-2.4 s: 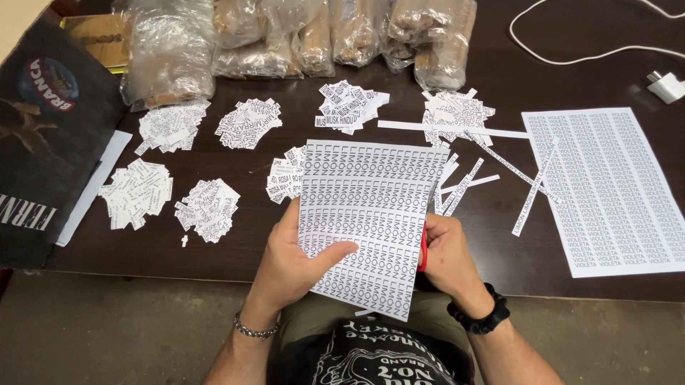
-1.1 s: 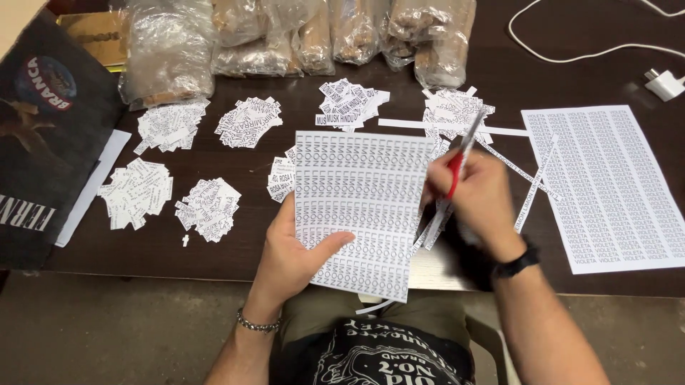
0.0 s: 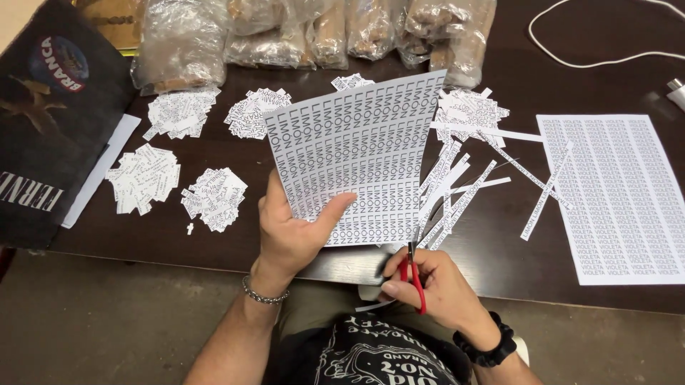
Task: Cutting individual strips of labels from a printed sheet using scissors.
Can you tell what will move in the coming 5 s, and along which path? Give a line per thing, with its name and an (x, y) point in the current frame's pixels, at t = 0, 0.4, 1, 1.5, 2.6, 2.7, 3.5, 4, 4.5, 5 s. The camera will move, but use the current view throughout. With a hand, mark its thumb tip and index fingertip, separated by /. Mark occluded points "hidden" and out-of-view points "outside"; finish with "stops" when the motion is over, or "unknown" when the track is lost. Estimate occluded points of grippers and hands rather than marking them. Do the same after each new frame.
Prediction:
LIMON label sheet: (359, 166) (357, 164) (360, 162) (367, 169) (373, 176) (373, 175) (376, 188) (371, 200) (371, 208) (374, 217)
red-handled scissors: (412, 264) (410, 266) (411, 262) (415, 259) (422, 258) (420, 262) (424, 252) stops
LIMON label strip: hidden hidden hidden hidden hidden hidden (427, 255) (426, 249) (429, 241) (433, 231)
left hand: (351, 201)/(310, 159) (349, 200)/(310, 158) (352, 199)/(312, 156) (357, 204)/(323, 163) (363, 206)/(334, 161) (363, 207)/(335, 161) (364, 219)/(337, 171) (363, 229)/(339, 181) (363, 235)/(339, 188) (364, 239)/(342, 192)
right hand: (381, 286)/(385, 281) (380, 288)/(385, 285) (378, 280)/(386, 291) (381, 273)/(384, 284) (382, 268)/(383, 272) (382, 266)/(380, 272) (384, 267)/(382, 262) (378, 261)/(381, 247) (379, 255)/(401, 262) (376, 248)/(416, 260)

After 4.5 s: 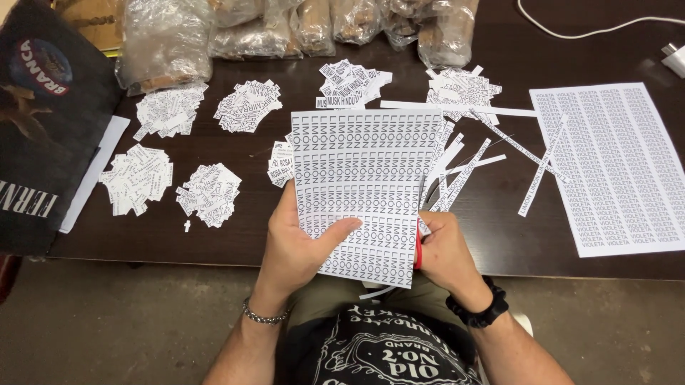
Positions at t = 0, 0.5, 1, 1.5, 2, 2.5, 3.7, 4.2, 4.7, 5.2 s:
LIMON label sheet: (363, 194) (367, 202) (368, 205) (370, 210) (374, 213) (373, 208) (348, 142) (345, 140) (346, 141) (351, 142)
red-handled scissors: (420, 235) (422, 235) (421, 234) (426, 225) (432, 214) (441, 177) (403, 246) (404, 246) stops
LIMON label strip: (423, 222) (426, 212) (429, 206) hidden hidden hidden hidden hidden hidden hidden
left hand: (357, 221)/(329, 175) (358, 225)/(333, 179) (363, 231)/(338, 187) (365, 233)/(341, 190) (368, 234)/(344, 189) (366, 229)/(343, 186) (346, 179)/(301, 133) stops
right hand: (375, 240)/(398, 246) (371, 233)/(412, 242) (385, 231)/(417, 240) (380, 224)/(393, 221) (382, 217)/(395, 211) (404, 186)/(412, 194) (374, 267)/(382, 268) (375, 267)/(382, 269) (374, 264)/(383, 269) (374, 259)/(383, 267)

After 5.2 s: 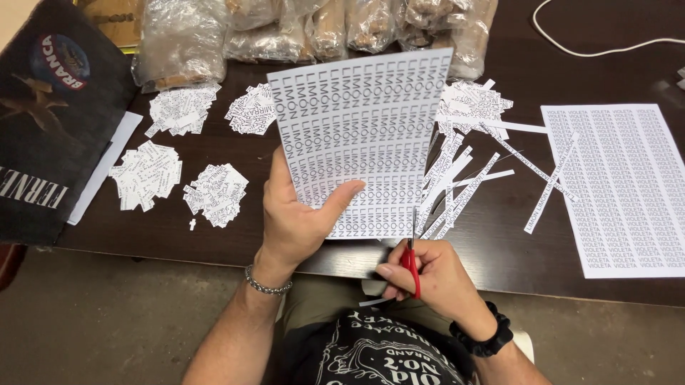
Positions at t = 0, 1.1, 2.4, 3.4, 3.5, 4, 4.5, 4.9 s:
LIMON label sheet: (362, 150) (377, 169) (381, 191) (381, 207) (381, 210) (381, 215) (384, 222) (386, 226)
red-handled scissors: (412, 252) (424, 249) (426, 248) (427, 249) (428, 247) (428, 246) (436, 236) (435, 242)
left hand: (357, 186)/(313, 137) (370, 202)/(341, 156) (375, 220)/(350, 173) (375, 235)/(352, 184) (375, 237)/(352, 185) (375, 239)/(354, 187) (377, 245)/(357, 192) (382, 249)/(362, 194)
right hand: (378, 268)/(386, 276) (385, 259)/(383, 259) (388, 252)/(384, 249) (376, 249)/(388, 241) (376, 247)/(389, 238) (378, 240)/(391, 235) (381, 235)/(395, 226) (386, 238)/(398, 230)

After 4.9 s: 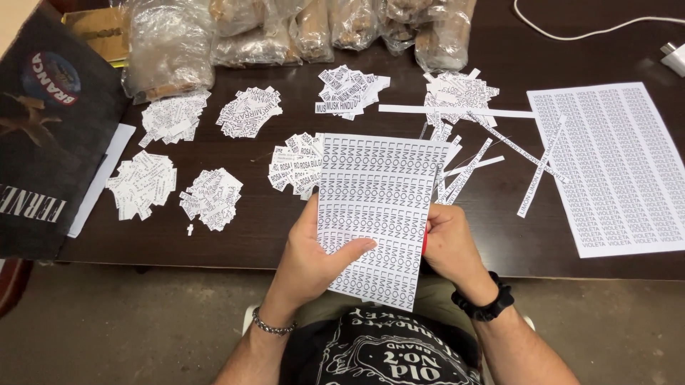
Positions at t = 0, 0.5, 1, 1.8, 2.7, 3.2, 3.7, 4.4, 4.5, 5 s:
LIMON label sheet: (376, 217) (380, 227) (375, 220) (337, 137) (339, 143) (340, 142) (338, 143) (354, 158) (356, 159) (360, 164)
red-handled scissors: (426, 231) (432, 232) (434, 213) (397, 248) (399, 249) (399, 248) (398, 247) (405, 247) stops
left hand: (373, 240)/(351, 188) (376, 252)/(354, 197) (371, 242)/(349, 194) (338, 174)/(293, 131) (339, 177)/(295, 133) (341, 177)/(297, 132) (341, 178)/(295, 134) (355, 191)/(316, 155) (356, 191)/(317, 156) (359, 196)/(326, 154)
right hand: (378, 230)/(389, 222) (382, 226)/(392, 219) (388, 201)/(403, 209) (368, 275)/(374, 273) (369, 271)/(377, 274) (370, 271)/(376, 274) (366, 266)/(377, 277) (372, 261)/(377, 271) (370, 260)/(378, 272) (373, 257)/(392, 267)

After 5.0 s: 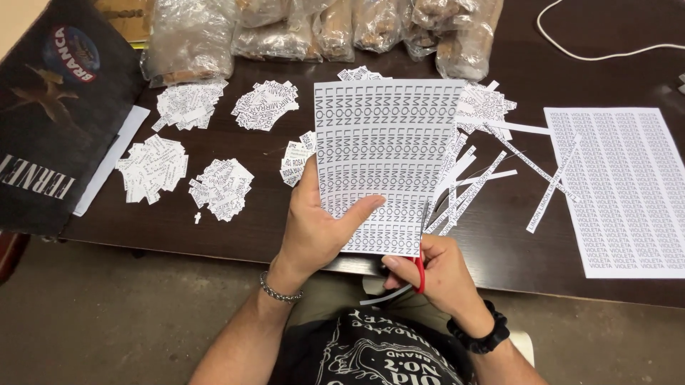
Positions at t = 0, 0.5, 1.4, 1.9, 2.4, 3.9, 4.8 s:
LIMON label sheet: (381, 166) (382, 167) (383, 183) (381, 191) (382, 200) (376, 240) (369, 257)
LIMON label strip: hidden hidden hidden (428, 237) (429, 252) (444, 269) (441, 271)
left hand: (378, 197)/(348, 153) (379, 198)/(351, 158) (376, 211)/(353, 166) (379, 220)/(355, 171) (378, 231)/(356, 180) (361, 213)/(354, 228) (369, 222)/(334, 242)
right hand: (384, 260)/(401, 272) (384, 257)/(391, 268) (383, 260)/(389, 254) (380, 253)/(389, 247) (376, 248)/(385, 242) (381, 254)/(391, 252) (386, 247)/(382, 248)

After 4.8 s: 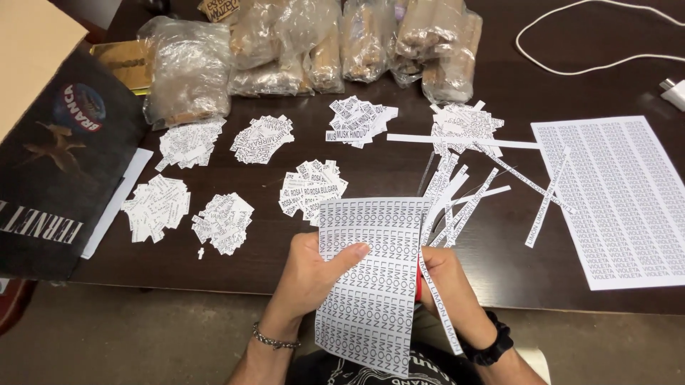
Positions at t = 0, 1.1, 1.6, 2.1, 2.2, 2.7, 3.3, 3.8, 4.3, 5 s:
LIMON label sheet: (368, 282) (353, 219) (333, 185) (352, 191) (355, 193) (358, 192) (359, 191) (364, 188) (371, 181) (375, 184)
red-handled scissors: (420, 278) (515, 103) (488, 249) (420, 286) stops
LIMON label strip: (436, 294) (487, 137) (477, 149) stops
left hand: (366, 247)/(333, 269) (347, 202)/(305, 236) (322, 180)/(323, 200) (340, 179)/(317, 206) (345, 180)/(323, 215) (346, 179)/(349, 180) (349, 180)/(348, 179) (368, 206)/(342, 215) (375, 202)/(348, 164) (378, 207)/(348, 165)
right hand: (386, 270)/(382, 272) (516, 108)/(545, 108) (462, 270)/(462, 253) (394, 317)/(398, 302) (395, 316)/(399, 302) (394, 312)/(399, 302) (393, 311)/(400, 304) (395, 301)/(404, 296) (395, 301)/(404, 299) (392, 299)/(402, 307)

